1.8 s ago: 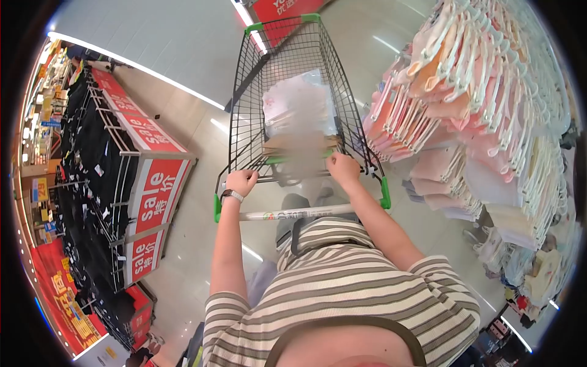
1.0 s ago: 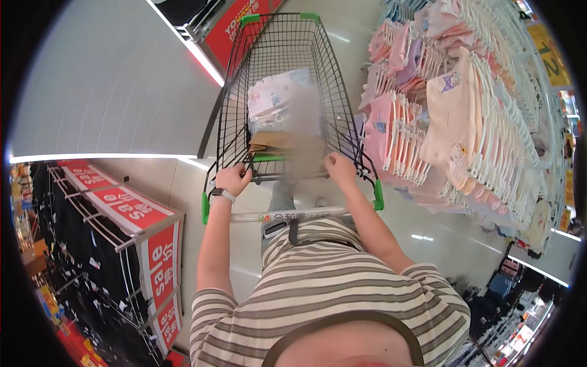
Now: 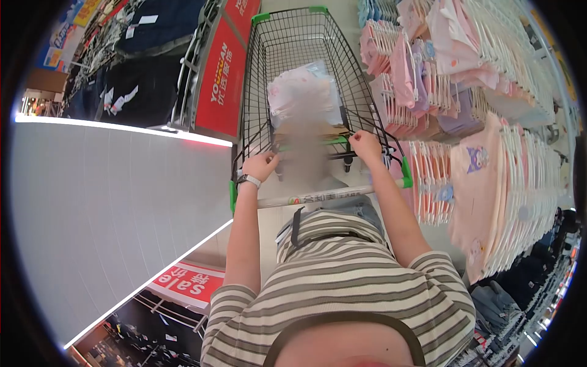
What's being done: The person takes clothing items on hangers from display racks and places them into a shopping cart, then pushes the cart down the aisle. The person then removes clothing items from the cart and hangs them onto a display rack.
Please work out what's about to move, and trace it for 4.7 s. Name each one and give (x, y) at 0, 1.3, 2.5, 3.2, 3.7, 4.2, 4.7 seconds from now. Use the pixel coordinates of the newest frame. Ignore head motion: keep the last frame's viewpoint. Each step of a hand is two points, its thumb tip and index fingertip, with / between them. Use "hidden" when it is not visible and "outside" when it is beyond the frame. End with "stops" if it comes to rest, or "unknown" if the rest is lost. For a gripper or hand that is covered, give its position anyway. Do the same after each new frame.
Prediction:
black wire shopping cart with green corners: (307, 108) (311, 20) (311, 35) (311, 34) (309, 35) (313, 27) (315, 18)
peach underwear on a white hanger: hidden hidden hidden (302, 20) (299, 27) (301, 7) outside
stack of pink underwear on white hangers: (297, 92) (297, 92) (306, 29) (297, 8) stops
left hand: (278, 158)/(273, 158) (287, 46)/(283, 51) (294, 36)/(286, 41) (294, 37)/(287, 41) (293, 39)/(287, 41) stops
right hand: (352, 138)/(355, 140) (350, 43)/(353, 44) (313, 58)/(313, 62) (289, 35)/(297, 27) (292, 43)/(293, 39) (310, 15)/(310, 16) outside

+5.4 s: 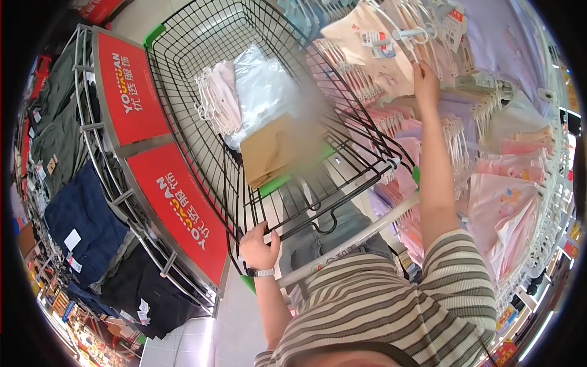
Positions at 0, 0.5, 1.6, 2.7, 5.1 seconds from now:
peach underwear on a white hanger: (374, 48) (397, 47) (392, 46) (392, 46) hidden
pale pink underwear on a white hanger: (225, 95) (225, 95) (225, 90) (309, 66) (382, 57)
right hand: (416, 65)/(417, 61) (397, 79)/(405, 63) (222, 123)/(220, 122) (346, 70)/(345, 64) (412, 40)/(420, 22)

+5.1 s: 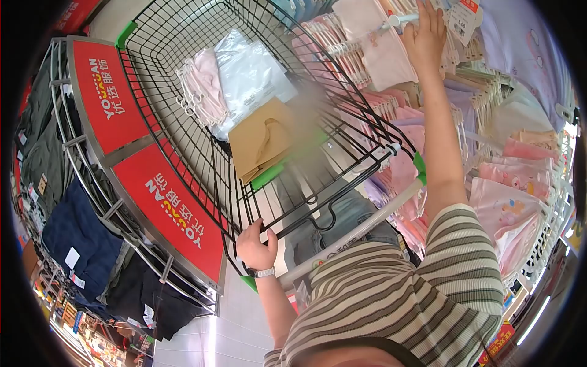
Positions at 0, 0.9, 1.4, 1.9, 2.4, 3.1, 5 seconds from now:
black wire shopping cart with green corners: (259, 121) (251, 125) (246, 121) (246, 121) (248, 119) (254, 121) (260, 119)
bunch of pink cartoon-print underwear on hangers: (207, 84) (207, 84) (204, 80) (202, 80) (204, 79) (221, 55) (368, 43)
right hand: (413, 25)/(423, 7) (248, 124)/(243, 119) (208, 115)/(210, 100) (202, 111)/(201, 92) (209, 94)/(212, 84) (224, 60)/(226, 46) (392, 45)/(391, 32)

